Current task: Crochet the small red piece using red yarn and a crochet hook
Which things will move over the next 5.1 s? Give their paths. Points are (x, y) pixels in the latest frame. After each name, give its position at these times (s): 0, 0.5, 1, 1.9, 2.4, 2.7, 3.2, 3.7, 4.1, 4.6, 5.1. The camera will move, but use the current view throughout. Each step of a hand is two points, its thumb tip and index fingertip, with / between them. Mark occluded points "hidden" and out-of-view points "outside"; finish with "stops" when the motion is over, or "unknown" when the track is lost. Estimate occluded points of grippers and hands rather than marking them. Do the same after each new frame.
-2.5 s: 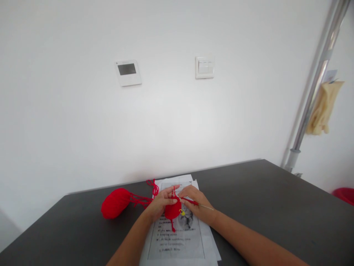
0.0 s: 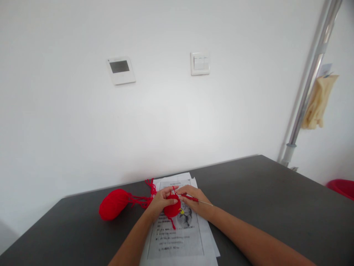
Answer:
small red crochet piece: (172, 207) (176, 206) (176, 204) (174, 204) (174, 204) (173, 205) (177, 202) (176, 201) (178, 204) (175, 204) (172, 204)
red-handled crochet hook: (193, 199) (194, 194) (195, 192) (197, 194) (194, 198) (193, 201) (193, 201) (187, 205) (188, 206) (191, 203) (193, 197)
left hand: (178, 202)/(179, 186) (181, 201)/(180, 184) (178, 197)/(177, 185) (175, 194)/(175, 186) (176, 195)/(176, 186) (174, 196)/(177, 187) (178, 193)/(176, 181) (178, 191)/(176, 183) (179, 192)/(176, 181) (176, 194)/(175, 182) (174, 196)/(175, 186)

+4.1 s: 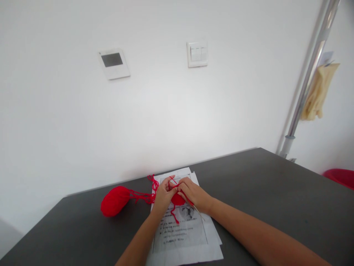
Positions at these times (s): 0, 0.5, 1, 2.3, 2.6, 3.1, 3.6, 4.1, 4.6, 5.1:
small red crochet piece: (178, 198) (175, 198) (173, 199) (174, 198) (177, 198) (179, 198) (176, 200) (173, 203) (166, 199) (163, 203)
red-handled crochet hook: (188, 200) (191, 197) (193, 191) (194, 187) (194, 187) (195, 190) (192, 196) (191, 196) (193, 191) (192, 189)
left hand: (179, 187)/(175, 176) (176, 189)/(175, 177) (174, 191)/(175, 181) (176, 188)/(176, 181) (181, 190)/(178, 177) (182, 187)/(177, 175) (179, 191)/(179, 180) (179, 194)/(180, 180) (172, 193)/(174, 179) (171, 196)/(175, 184)
right hand: (180, 193)/(178, 194) (181, 194)/(178, 194) (183, 192)/(180, 193) (181, 188)/(180, 189) (181, 187)/(181, 189) (183, 187)/(183, 190) (181, 193)/(177, 190) (180, 195)/(177, 193) (181, 192)/(179, 191) (180, 191)/(179, 191)

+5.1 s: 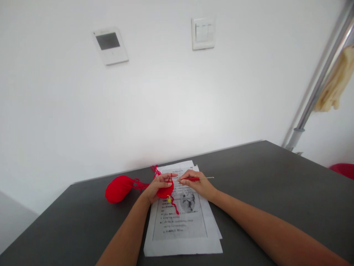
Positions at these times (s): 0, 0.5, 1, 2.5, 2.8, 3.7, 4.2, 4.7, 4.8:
small red crochet piece: (165, 191) (164, 189) (173, 190) (175, 186) (176, 187) (178, 185) (179, 185) (175, 185) (173, 185)
red-handled crochet hook: (194, 179) (194, 175) (194, 184) (198, 177) (196, 182) (193, 188) (191, 182) (194, 175) (194, 177)
left hand: (172, 184)/(176, 173) (172, 185)/(175, 176) (179, 182)/(179, 171) (177, 178)/(177, 170) (177, 177)/(176, 169) (179, 175)/(178, 169) (177, 176)/(177, 167) (174, 177)/(176, 170) (174, 178)/(175, 172)

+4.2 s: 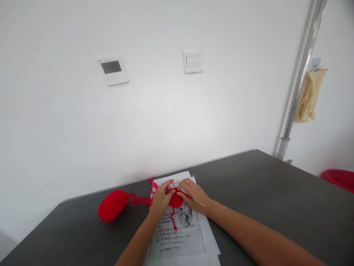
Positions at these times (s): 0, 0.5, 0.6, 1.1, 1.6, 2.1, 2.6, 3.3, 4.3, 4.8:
small red crochet piece: (176, 199) (172, 199) (170, 199) (171, 201) (173, 201) (175, 201) (176, 202) (168, 205) (160, 205) (166, 206)
red-handled crochet hook: (188, 196) (191, 188) (190, 190) (192, 194) (192, 192) (192, 192) (190, 202) (190, 201) (190, 193) (192, 189)
left hand: (174, 189)/(174, 180) (171, 191)/(173, 184) (171, 192)/(172, 185) (174, 196)/(176, 190) (174, 190)/(175, 188) (178, 194)/(177, 181) (180, 192)/(181, 183) (175, 198)/(178, 186) (167, 199)/(171, 192) (173, 198)/(170, 197)

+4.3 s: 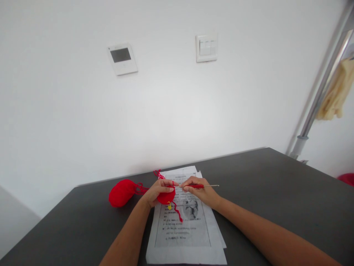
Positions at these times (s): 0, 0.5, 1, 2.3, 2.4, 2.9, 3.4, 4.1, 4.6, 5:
small red crochet piece: (166, 196) (172, 196) (177, 193) (179, 186) (179, 186) (188, 173) (182, 182) (180, 184) stops
red-handled crochet hook: (198, 186) (199, 183) (201, 183) (194, 196) stops
left hand: (174, 190)/(178, 184) (179, 190)/(176, 189) (181, 184)/(179, 187) (178, 177)/(176, 182) (179, 176)/(176, 183) (164, 170)/(163, 170) (182, 178)/(180, 183) (184, 179)/(182, 180) (178, 175)/(178, 177) (184, 179)/(182, 181)
right hand: (184, 188)/(183, 188) (186, 183)/(185, 184) (187, 181)/(186, 181) (184, 181)/(186, 187) (183, 181)/(187, 188) (194, 169)/(195, 178) (190, 172)/(192, 184) (187, 180)/(189, 183) (184, 183)/(186, 186) (184, 183)/(186, 187)

